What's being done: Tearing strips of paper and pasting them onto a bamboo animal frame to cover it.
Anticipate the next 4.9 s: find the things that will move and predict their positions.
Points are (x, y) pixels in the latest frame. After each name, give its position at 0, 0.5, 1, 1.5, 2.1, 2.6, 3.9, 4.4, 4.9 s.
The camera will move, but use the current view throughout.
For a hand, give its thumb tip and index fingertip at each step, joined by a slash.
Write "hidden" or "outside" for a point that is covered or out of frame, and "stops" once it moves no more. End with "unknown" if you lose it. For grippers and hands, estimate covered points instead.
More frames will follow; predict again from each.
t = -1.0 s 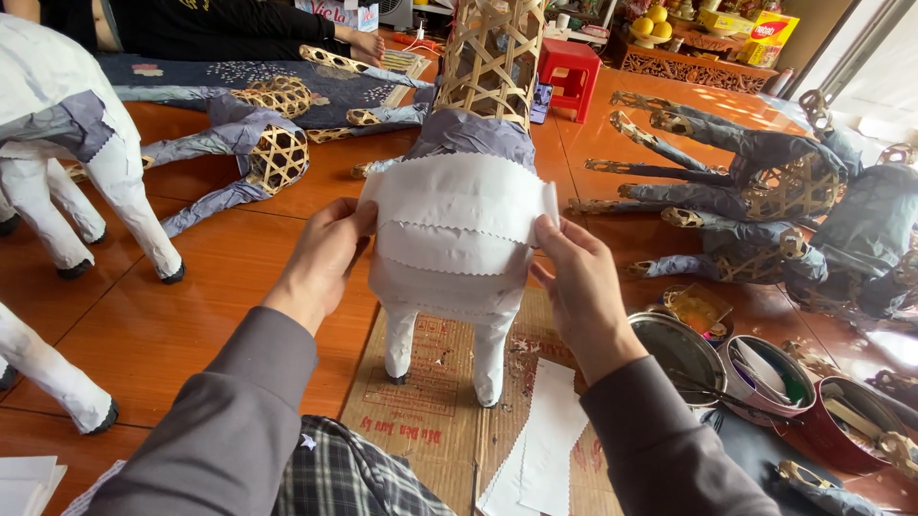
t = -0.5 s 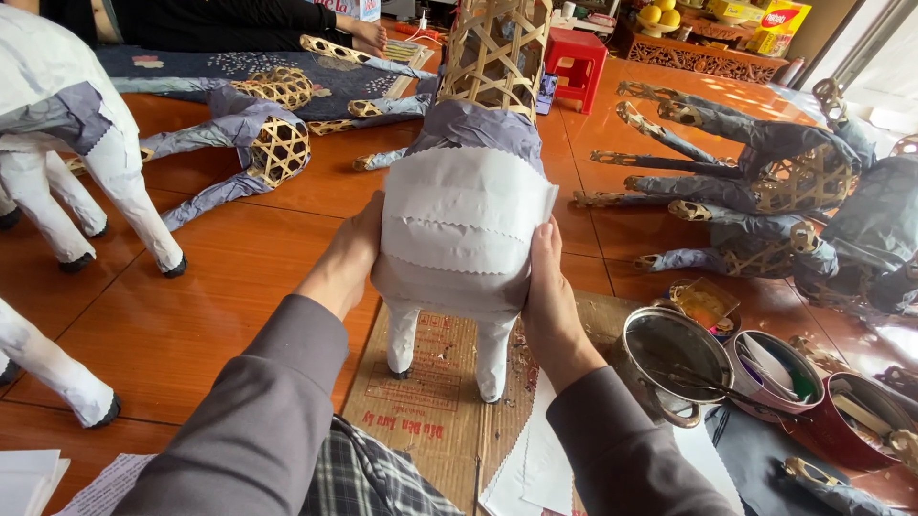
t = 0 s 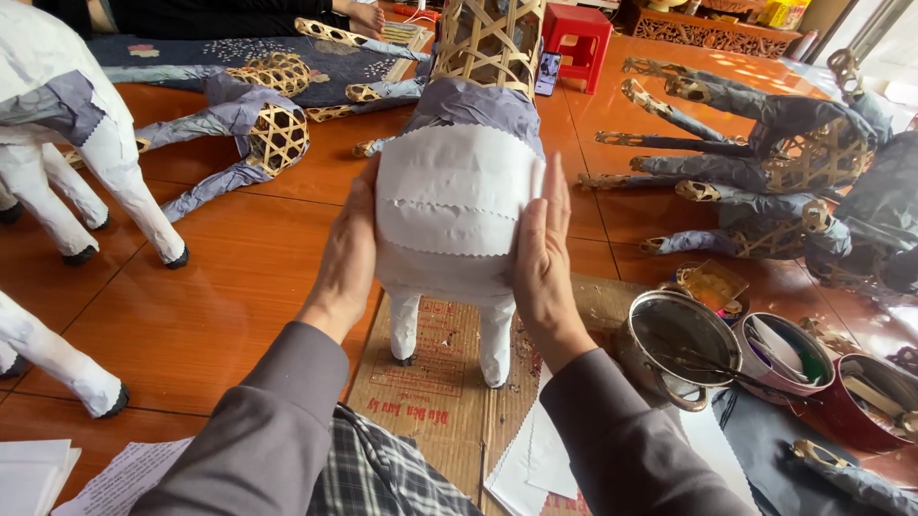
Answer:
long dark stirring stick: (732, 374) (732, 374) (727, 366) (717, 370) (692, 360) (730, 369) stops
thin wooden glue brush: hidden hidden hidden hidden hidden hidden (652, 383) (597, 388) (606, 503)
left hand: (357, 173)/(382, 147) (363, 184)/(381, 179) (472, 446)/(480, 445) (476, 472)/(484, 472) (474, 478)/(479, 484) (476, 477)/(480, 485) (509, 495)/(524, 474) (508, 508)/(538, 472) (500, 488)/(526, 465)
right hand: (545, 203)/(561, 150) (530, 226)/(555, 187) (752, 389)/(737, 383) (733, 382)/(732, 380) (711, 361)/(702, 366) (911, 367)/(911, 354) (653, 411)/(640, 423) (627, 421)/(612, 400) outside

